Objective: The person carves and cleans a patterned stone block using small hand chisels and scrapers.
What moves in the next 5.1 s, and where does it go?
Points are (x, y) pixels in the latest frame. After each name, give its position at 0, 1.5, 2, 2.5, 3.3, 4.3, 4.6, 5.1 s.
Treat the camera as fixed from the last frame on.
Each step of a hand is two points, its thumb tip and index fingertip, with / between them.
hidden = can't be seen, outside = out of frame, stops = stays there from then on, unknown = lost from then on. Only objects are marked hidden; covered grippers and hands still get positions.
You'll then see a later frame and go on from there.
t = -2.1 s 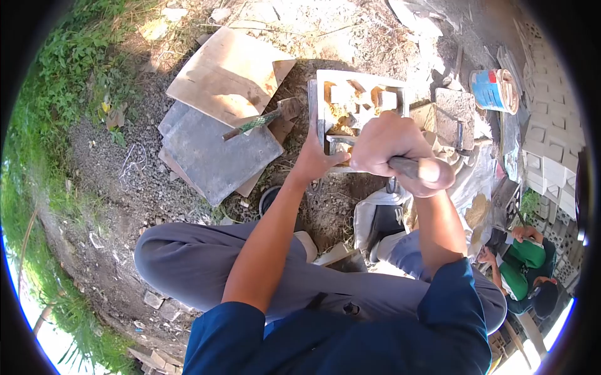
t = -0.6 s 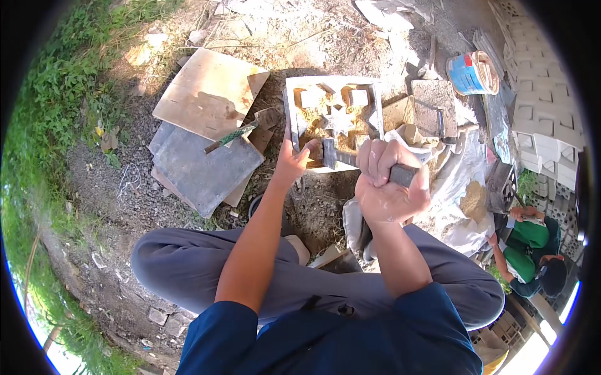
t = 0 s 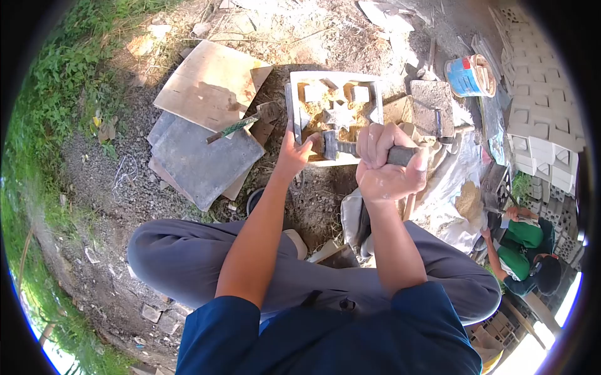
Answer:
flat-headed metal chisel: (362, 151) (366, 149) (367, 144) (386, 153) (384, 144) (390, 157) (374, 161) (394, 171)
left hand: (314, 142)/(297, 119) (318, 135)/(302, 110) (313, 143)/(297, 118) (314, 137)/(301, 113) (319, 134)/(304, 115) (320, 132)/(296, 117) (319, 132)/(294, 116) (310, 130)/(293, 128)
right hand: (426, 156)/(383, 161) (445, 163)/(388, 166) (430, 147)/(385, 155) (469, 187)/(419, 169) (459, 182)/(411, 147) (444, 168)/(405, 148) (398, 142)/(389, 156) (385, 144)/(391, 170)

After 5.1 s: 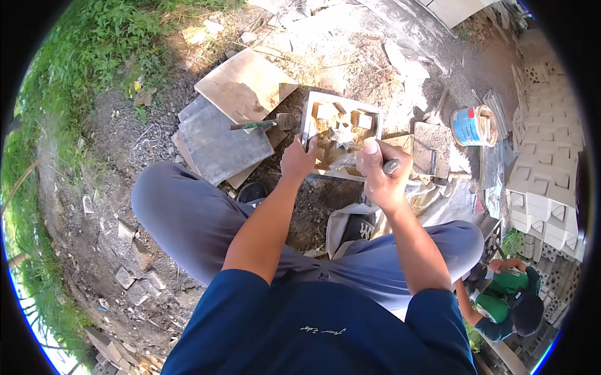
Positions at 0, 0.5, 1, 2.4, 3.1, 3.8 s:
flat-headed metal chisel: (366, 164) (356, 158) (352, 153) (353, 151) (355, 144) (394, 153)
left hand: (315, 140)/(302, 138) (304, 136)/(303, 142) (305, 134)/(303, 141) (304, 134)/(304, 139) (305, 133)/(304, 141) (318, 144)/(319, 140)
right hand: (360, 140)/(365, 166) (362, 144)/(368, 170) (361, 142)/(364, 164) (369, 133)/(368, 156) (367, 120)/(364, 147) (442, 125)/(426, 152)

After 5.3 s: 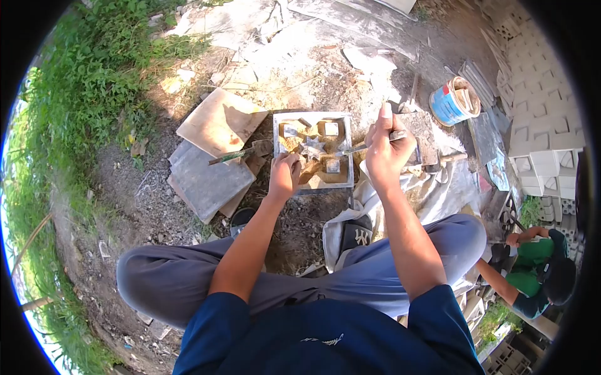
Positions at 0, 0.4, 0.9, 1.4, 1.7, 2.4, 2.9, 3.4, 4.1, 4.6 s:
flat-headed metal chisel: (364, 146) (355, 149) (321, 163) (289, 159) (293, 156) (296, 160) (279, 151) (285, 151) stops
left hand: (300, 165)/(299, 161) (282, 150)/(281, 146) (269, 150)/(268, 148) stops
right hand: (381, 110)/(376, 134) (367, 111)/(369, 138) (338, 132)/(344, 160) (299, 134)/(307, 156) (303, 130)/(313, 154) (312, 123)/(319, 152) (281, 114)/(293, 143) (289, 120)/(300, 145) (295, 122)/(302, 146) (290, 124)/(298, 149)

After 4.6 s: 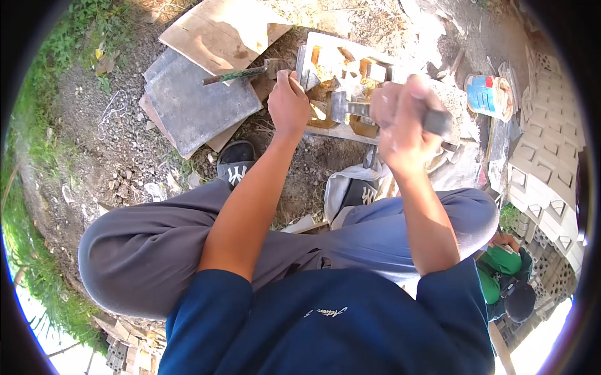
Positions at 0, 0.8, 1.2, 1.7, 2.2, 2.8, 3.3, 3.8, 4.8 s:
flat-headed metal chisel: (378, 112) (368, 84) (376, 76) (366, 76) (411, 81) (394, 114) (375, 92) (380, 80) (356, 84)
left hand: (293, 76)/(291, 76) (291, 73)/(290, 75) (287, 72)/(288, 73) (285, 72)/(287, 73) (287, 73)/(287, 72) (289, 74)/(297, 73) (285, 78)/(293, 77) (288, 79)/(292, 74) (277, 80)/(290, 76)
right hand: (404, 76)/(393, 113) (462, 65)/(398, 90) (438, 36)/(416, 83) (404, 28)/(401, 74) (488, 57)/(468, 85) (436, 66)/(418, 117) (392, 31)/(380, 78) (383, 32)/(386, 83) (376, 54)/(375, 98)

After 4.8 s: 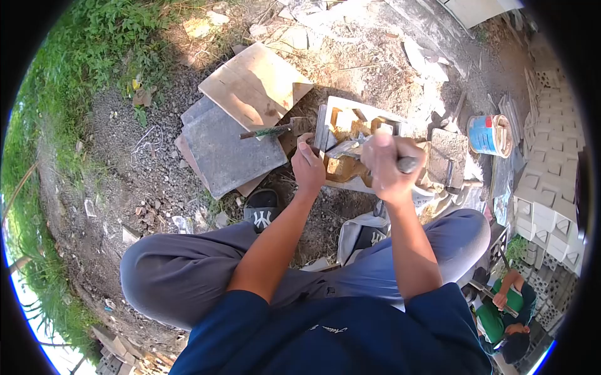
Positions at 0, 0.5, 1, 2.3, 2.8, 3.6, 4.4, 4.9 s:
flat-headed metal chisel: (364, 157) (364, 156) (385, 165) (382, 170) (388, 177) (391, 171) (385, 171) (375, 210)
left hand: (303, 141)/(313, 136) (300, 145)/(310, 142) (304, 142)/(312, 141) (305, 137)/(310, 134) (307, 141)/(311, 138) (306, 140)/(310, 137) (305, 140)/(311, 139) (280, 142)/(311, 138)
right hand: (379, 136)/(378, 167) (369, 125)/(376, 160) (414, 129)/(403, 166) (410, 144)/(396, 172) (411, 145)/(397, 173) (412, 142)/(392, 165) (414, 147)/(399, 165) (452, 254)/(397, 216)

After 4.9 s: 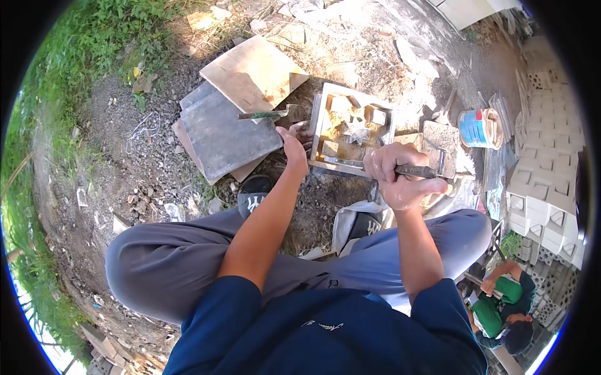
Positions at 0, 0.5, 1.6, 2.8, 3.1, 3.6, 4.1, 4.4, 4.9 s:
flat-headed metal chisel: (374, 166) (355, 171) (360, 164) (425, 140) (424, 138) (419, 136) (421, 143) (421, 139) (427, 130)
left hand: (276, 125)/(307, 123) (278, 125)/(308, 121) (376, 165)/(373, 153) (441, 134)/(426, 149) (439, 131)/(423, 145) (433, 131)/(420, 145) (436, 137)/(423, 149) (434, 135)/(420, 147) (444, 124)/(427, 137)
right hand: (455, 200)/(395, 176) (401, 205)/(366, 181) (436, 148)/(391, 154) (398, 150)/(394, 151) (399, 154)/(398, 154) (398, 155)/(398, 154) (404, 152)/(405, 152) stops

